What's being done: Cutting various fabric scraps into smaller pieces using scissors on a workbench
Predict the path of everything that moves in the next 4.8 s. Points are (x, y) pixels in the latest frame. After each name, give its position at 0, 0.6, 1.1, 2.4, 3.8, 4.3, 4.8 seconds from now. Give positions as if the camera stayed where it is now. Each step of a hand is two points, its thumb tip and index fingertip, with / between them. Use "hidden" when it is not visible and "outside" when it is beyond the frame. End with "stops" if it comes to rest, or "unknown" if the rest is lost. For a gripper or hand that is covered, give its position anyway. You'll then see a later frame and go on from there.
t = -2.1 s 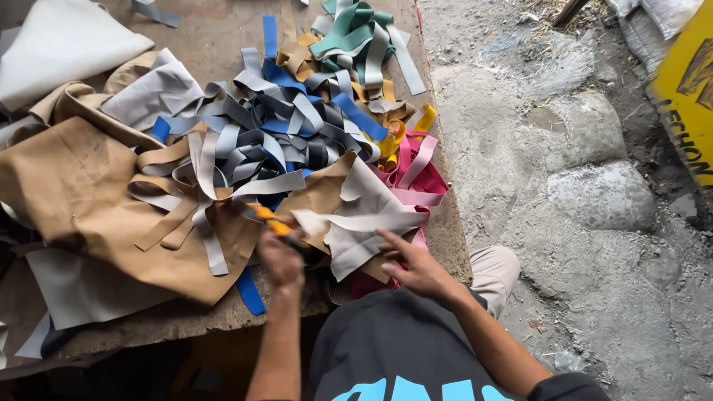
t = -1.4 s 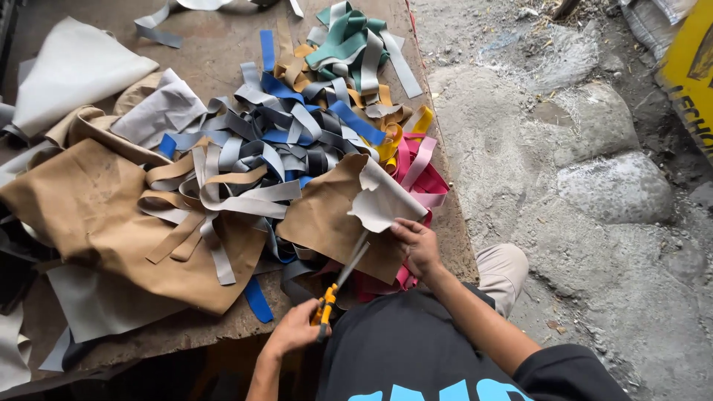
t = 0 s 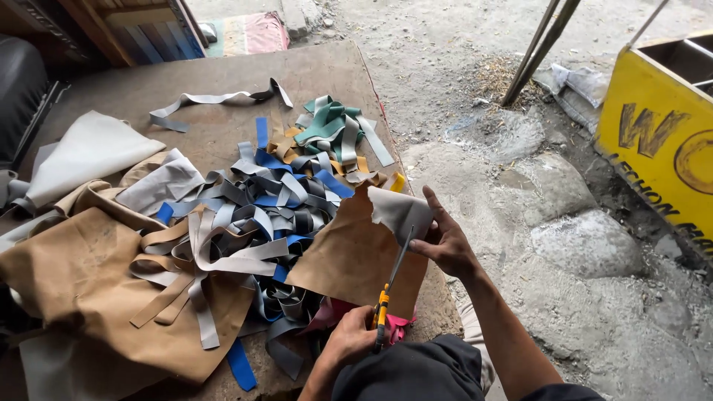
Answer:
left hand: (387, 335)/(387, 331) (393, 337)/(391, 331) (395, 342)/(402, 329) (396, 339)/(399, 333) (387, 338)/(385, 333) (391, 342)/(388, 332) (382, 339)/(380, 332)
right hand: (412, 243)/(426, 190) (397, 242)/(401, 204) (414, 233)/(421, 205) (405, 254)/(417, 211) (397, 270)/(408, 215) (403, 259)/(419, 209) (397, 266)/(408, 216)

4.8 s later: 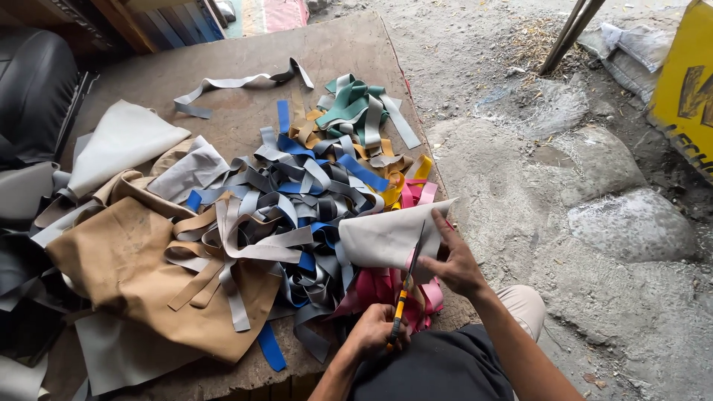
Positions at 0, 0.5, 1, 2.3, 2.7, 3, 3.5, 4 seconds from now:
yellow-handled scissors: (404, 291) (407, 289) (409, 291) (405, 294) (391, 287) (388, 286) (266, 279) (275, 315)
tan fabric piece with grey backing: (388, 239) (388, 242) (384, 252) (378, 258) (370, 254) (362, 262) (382, 263) (403, 284)
curled tan fabric strip: hidden hidden hidden (427, 277) (422, 277) (409, 281) (337, 286) (219, 247)
left hand: (405, 331)/(403, 324) (413, 331)/(409, 318) (416, 331)/(413, 319) (416, 325)/(421, 315) (409, 308)/(400, 296) (409, 311)/(397, 312) (299, 294)/(293, 287) (307, 310)/(311, 316)
right hand: (421, 260)/(434, 208) (425, 258)/(434, 202) (428, 261)/(436, 202) (416, 288)/(415, 235) (421, 274)/(418, 242) (408, 296)/(402, 263) (442, 254)/(425, 260) (447, 292)/(449, 275)

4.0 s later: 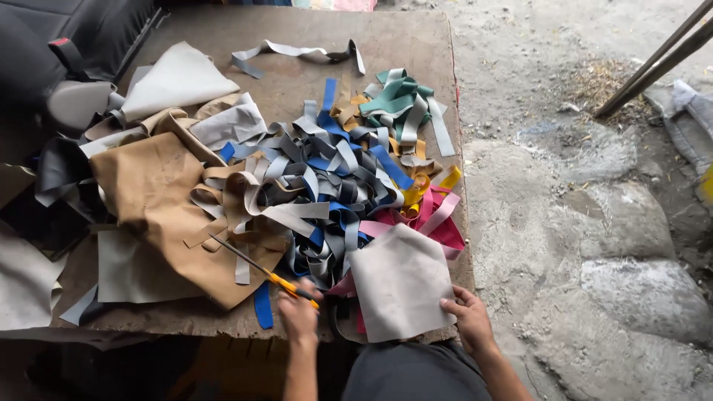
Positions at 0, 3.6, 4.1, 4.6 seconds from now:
yellow-handled scissors: (275, 278) hidden hidden (421, 289)
tan fabric piece with grey backing: (401, 284) (388, 231) (406, 201) (412, 206)
right hand: (441, 303)/(447, 287) (421, 270)/(412, 246) (423, 232)/(412, 210) (438, 244)/(429, 217)

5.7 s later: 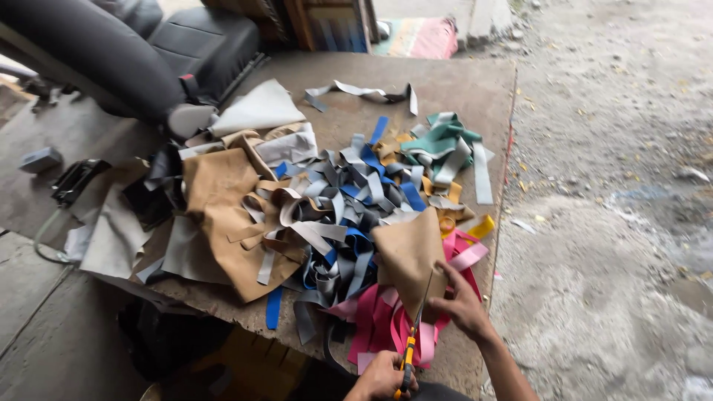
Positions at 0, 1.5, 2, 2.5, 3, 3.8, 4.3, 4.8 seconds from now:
yellow-handled scissors: (412, 336) (415, 342) (419, 340) (425, 341) (425, 340) (423, 331) (404, 313) (243, 217)
tan fabric piece with grey backing: (410, 256) (406, 277) (405, 284) (408, 290) (404, 296) (400, 299) (408, 296) (420, 301)
long tan fabric strip: hidden hidden hidden hidden hidden (441, 327) (433, 346) (325, 224)
left hand: (412, 382)/(412, 376) (414, 384)/(417, 375) (422, 381)/(422, 371) (429, 383)/(431, 378) (431, 384)/(430, 376) (429, 370)/(429, 361) (425, 340)/(417, 325) (273, 230)/(250, 224)
right hand: (426, 302)/(437, 261) (434, 292)/(440, 260) (437, 290)/(445, 256) (440, 288)/(452, 252) (439, 291)/(446, 257) (434, 309)/(440, 261) (415, 327)/(432, 274) (435, 329)/(448, 313)

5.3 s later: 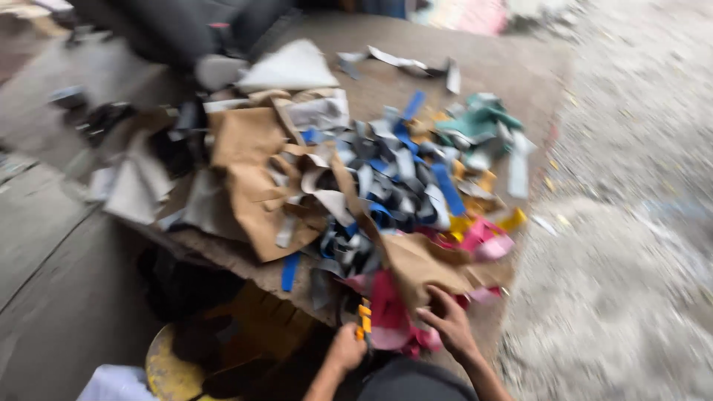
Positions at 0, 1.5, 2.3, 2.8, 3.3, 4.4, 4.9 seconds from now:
yellow-handled scissors: (364, 314) (416, 320) (422, 330) (424, 319) stops
tan fabric piece with grey backing: (429, 267) (439, 239) (444, 252) (444, 256) (440, 259) (437, 267) (429, 272)
left hand: (365, 339)/(367, 336) (417, 358)/(412, 351) (420, 363)/(413, 361) (417, 361)/(414, 358) (417, 359)/(416, 357) (420, 360)/(418, 356) (424, 356)/(424, 351)
right hand: (417, 310)/(424, 287) (451, 276)/(472, 239) (466, 276)/(479, 249) (458, 280)/(474, 245) (455, 275)/(467, 246) (462, 279)/(479, 244) (458, 281)/(471, 245)

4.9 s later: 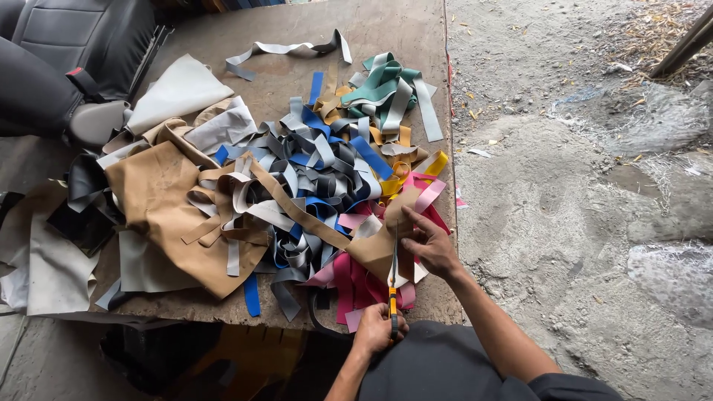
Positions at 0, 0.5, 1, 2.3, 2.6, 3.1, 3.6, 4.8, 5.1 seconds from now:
yellow-handled scissors: (393, 291) (396, 292) (393, 287) (247, 210) (215, 237) (349, 300) (375, 322) (394, 299) (397, 299)
tan fabric piece with grey backing: (379, 245) (374, 253) (365, 259) (373, 261) (377, 260) (393, 222) (410, 219) (405, 226) (401, 235)
tan strip with grey backing: hidden hidden (405, 258) (289, 226) (214, 205) stops
left hand: (402, 322)/(401, 317) (407, 321)/(404, 315) (401, 317)/(403, 312) (274, 214)/(262, 207) (263, 239)/(249, 240) (365, 327)/(359, 310) (373, 360)/(367, 355) (393, 342)/(392, 334) (403, 342)/(400, 333)
right hand: (404, 243)/(404, 206) (406, 244)/(403, 206) (400, 263)/(401, 211) (398, 276)/(401, 256) (369, 322)/(385, 310) (423, 204)/(418, 201) (412, 243)/(428, 226) (418, 243)/(426, 210) (411, 258)/(420, 210)

